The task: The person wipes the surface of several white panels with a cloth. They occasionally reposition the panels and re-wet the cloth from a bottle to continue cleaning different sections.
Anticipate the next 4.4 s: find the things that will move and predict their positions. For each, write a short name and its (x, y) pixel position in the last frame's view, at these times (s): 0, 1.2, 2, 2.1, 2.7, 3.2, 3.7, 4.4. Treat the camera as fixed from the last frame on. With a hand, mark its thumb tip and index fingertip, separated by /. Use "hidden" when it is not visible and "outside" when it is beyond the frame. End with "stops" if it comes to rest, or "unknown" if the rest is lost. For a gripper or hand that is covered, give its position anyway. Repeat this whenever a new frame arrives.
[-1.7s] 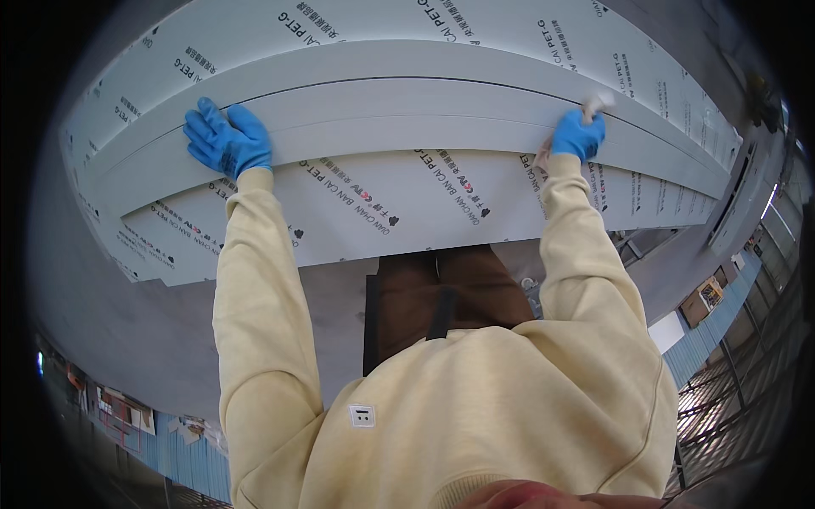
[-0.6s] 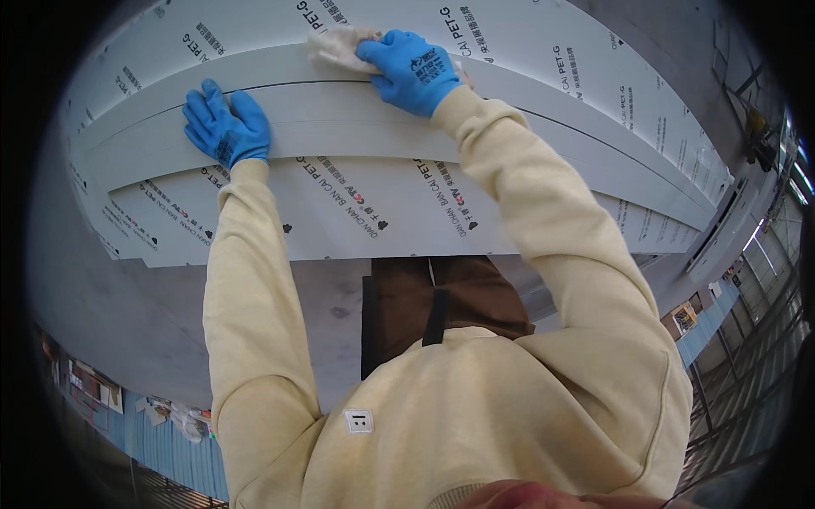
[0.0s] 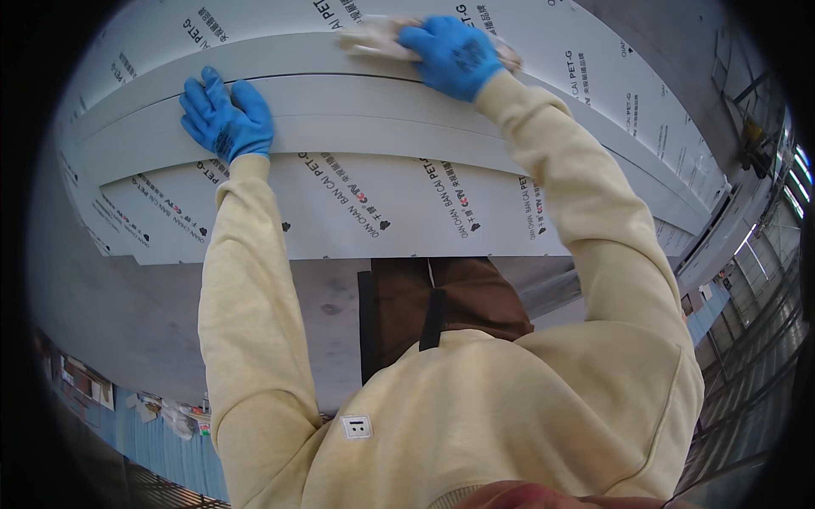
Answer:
stained white cloth: (392, 41) (277, 42) (290, 64) (289, 62) (361, 89) (553, 148) (369, 123) (378, 127)
right hand: (420, 58)/(398, 41) (302, 54)/(293, 41) (305, 90)/(306, 71) (311, 83)/(311, 70) (359, 115)/(362, 100) (535, 154)/(540, 156) (374, 152)/(375, 138) (370, 139)/(388, 124)

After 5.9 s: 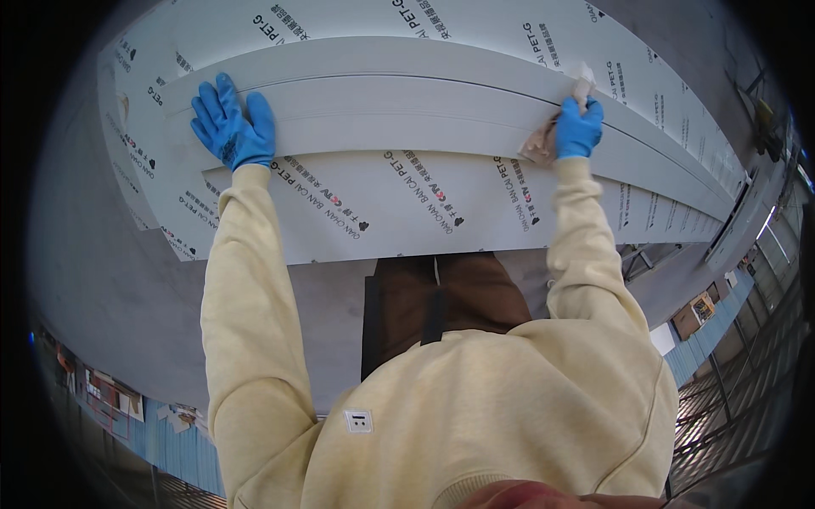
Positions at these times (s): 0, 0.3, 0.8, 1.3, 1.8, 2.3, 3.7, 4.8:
stained white cloth: (576, 99) (333, 53) (552, 82) (256, 46) (428, 27) (318, 22) (324, 82) (268, 96)
right hand: (570, 100)/(578, 99) (342, 76)/(342, 65) (540, 95)/(550, 82) (268, 71)/(269, 59) (427, 48)/(434, 37) (328, 44)/(331, 31) (345, 100)/(335, 91) (285, 119)/(285, 107)

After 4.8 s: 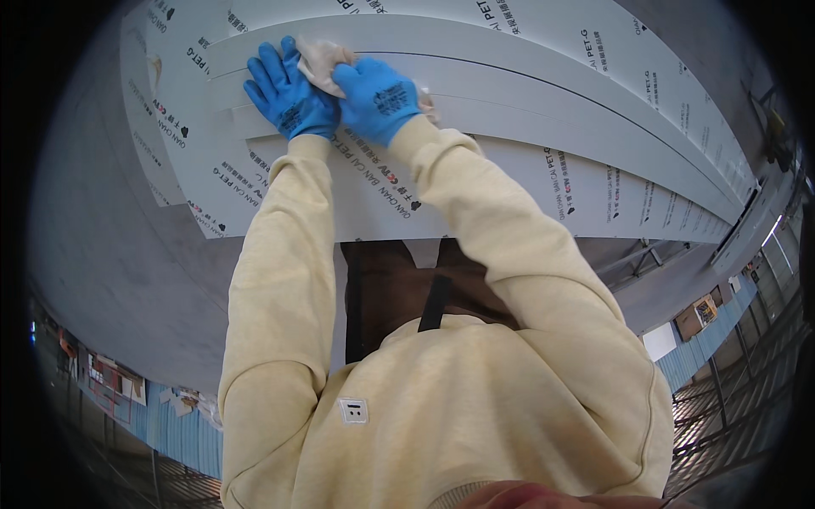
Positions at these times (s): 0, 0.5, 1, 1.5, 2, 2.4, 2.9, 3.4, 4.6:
stained white cloth: (330, 67) (443, 108) (416, 93) (362, 88) (553, 98) (569, 67) (401, 10) (369, 29) (231, 65)
left hand: (328, 61)/(290, 35) (321, 68)/(294, 41) (317, 66)/(290, 39) (325, 65)/(297, 39) (320, 64)/(294, 39) (448, 124)/(452, 79) (431, 97)/(432, 68) (477, 106)/(481, 76) (485, 103)/(487, 89)
right hand: (347, 92)/(347, 80) (465, 128)/(454, 117) (436, 114)/(428, 100) (380, 108)/(379, 100) (551, 111)/(561, 103) (564, 69)/(576, 70) (416, 33)/(413, 18) (396, 44)/(377, 31) (249, 67)/(244, 63)

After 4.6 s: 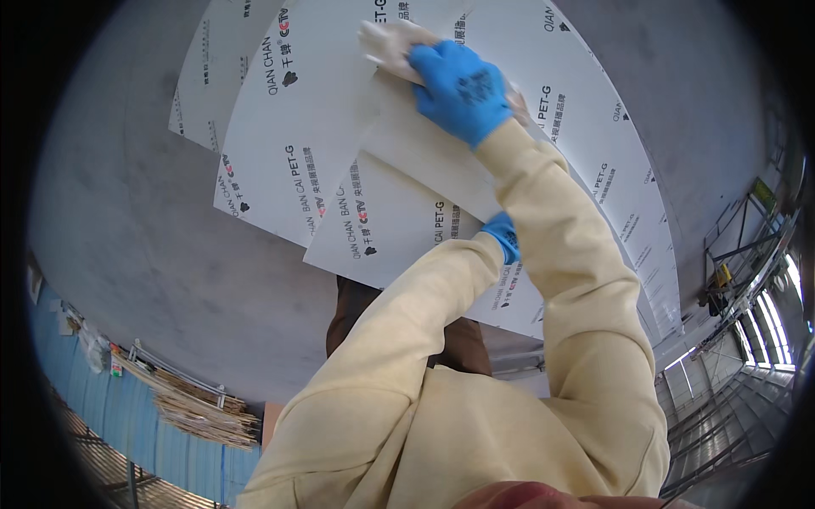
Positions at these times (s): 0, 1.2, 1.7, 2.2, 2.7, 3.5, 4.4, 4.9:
stained white cloth: (407, 53) (383, 10) (416, 69) (466, 100) (424, 46) (473, 120) (542, 145) (298, 100)
right hand: (425, 75)/(421, 65) (401, 33)/(395, 14) (435, 98)/(426, 78) (476, 127)/(473, 110) (448, 72)/(440, 54) (491, 89)/(480, 74) (573, 200)/(588, 189) (572, 198)/(587, 186)

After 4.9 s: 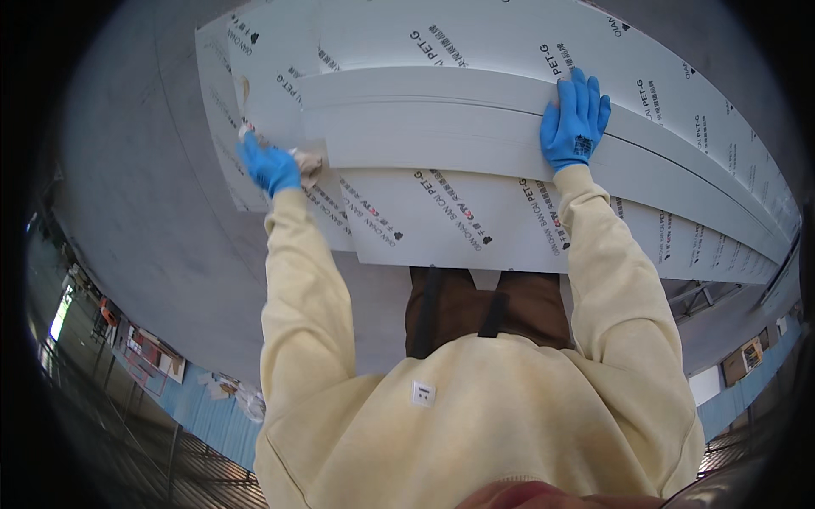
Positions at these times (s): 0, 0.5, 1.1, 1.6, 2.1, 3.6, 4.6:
stained white cloth: (293, 160) (490, 62) (432, 66) (332, 102) (367, 121) (353, 127) (340, 251)
left hand: (264, 136)/(253, 125) (509, 108)/(520, 74) (467, 91)/(449, 61) (334, 85)/(305, 67) (382, 113)/(354, 93) (343, 123)/(322, 108) (305, 252)/(322, 197)

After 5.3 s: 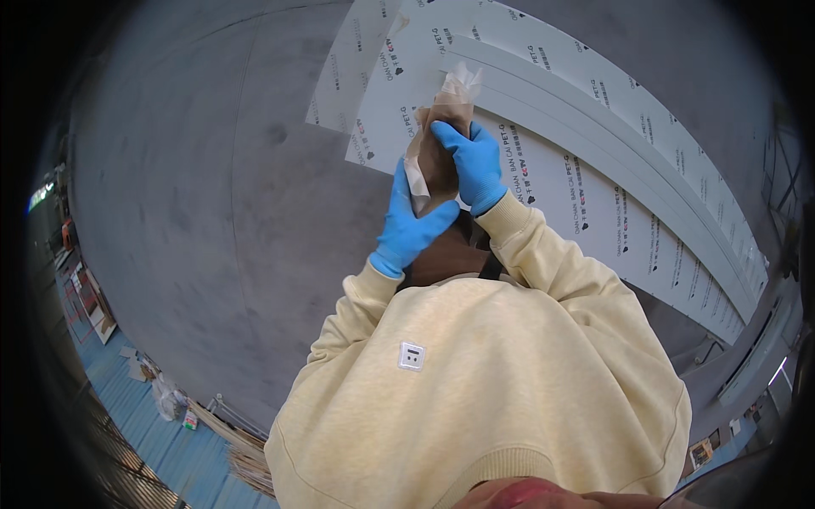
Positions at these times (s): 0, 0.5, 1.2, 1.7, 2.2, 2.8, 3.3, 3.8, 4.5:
stained white cloth: (439, 143) (440, 264) (383, 296) (408, 285) (482, 159) (498, 32) (482, 44) (481, 43) (483, 27)
left hand: (454, 204)/(421, 154) (434, 290)/(441, 269) (376, 312)/(380, 295) (378, 290)/(402, 254) (448, 160)/(459, 140) (514, 118)/(515, 94) (489, 88)/(508, 82) (484, 88)/(505, 77) (503, 97)/(515, 83)
right hand: (438, 123)/(439, 123) (455, 211)/(434, 211) (445, 222)/(441, 202) (458, 285)/(399, 231) (513, 161)/(495, 135) (506, 54)/(499, 37) (474, 73)/(468, 61) (472, 71)/(465, 57) (465, 50)/(459, 40)

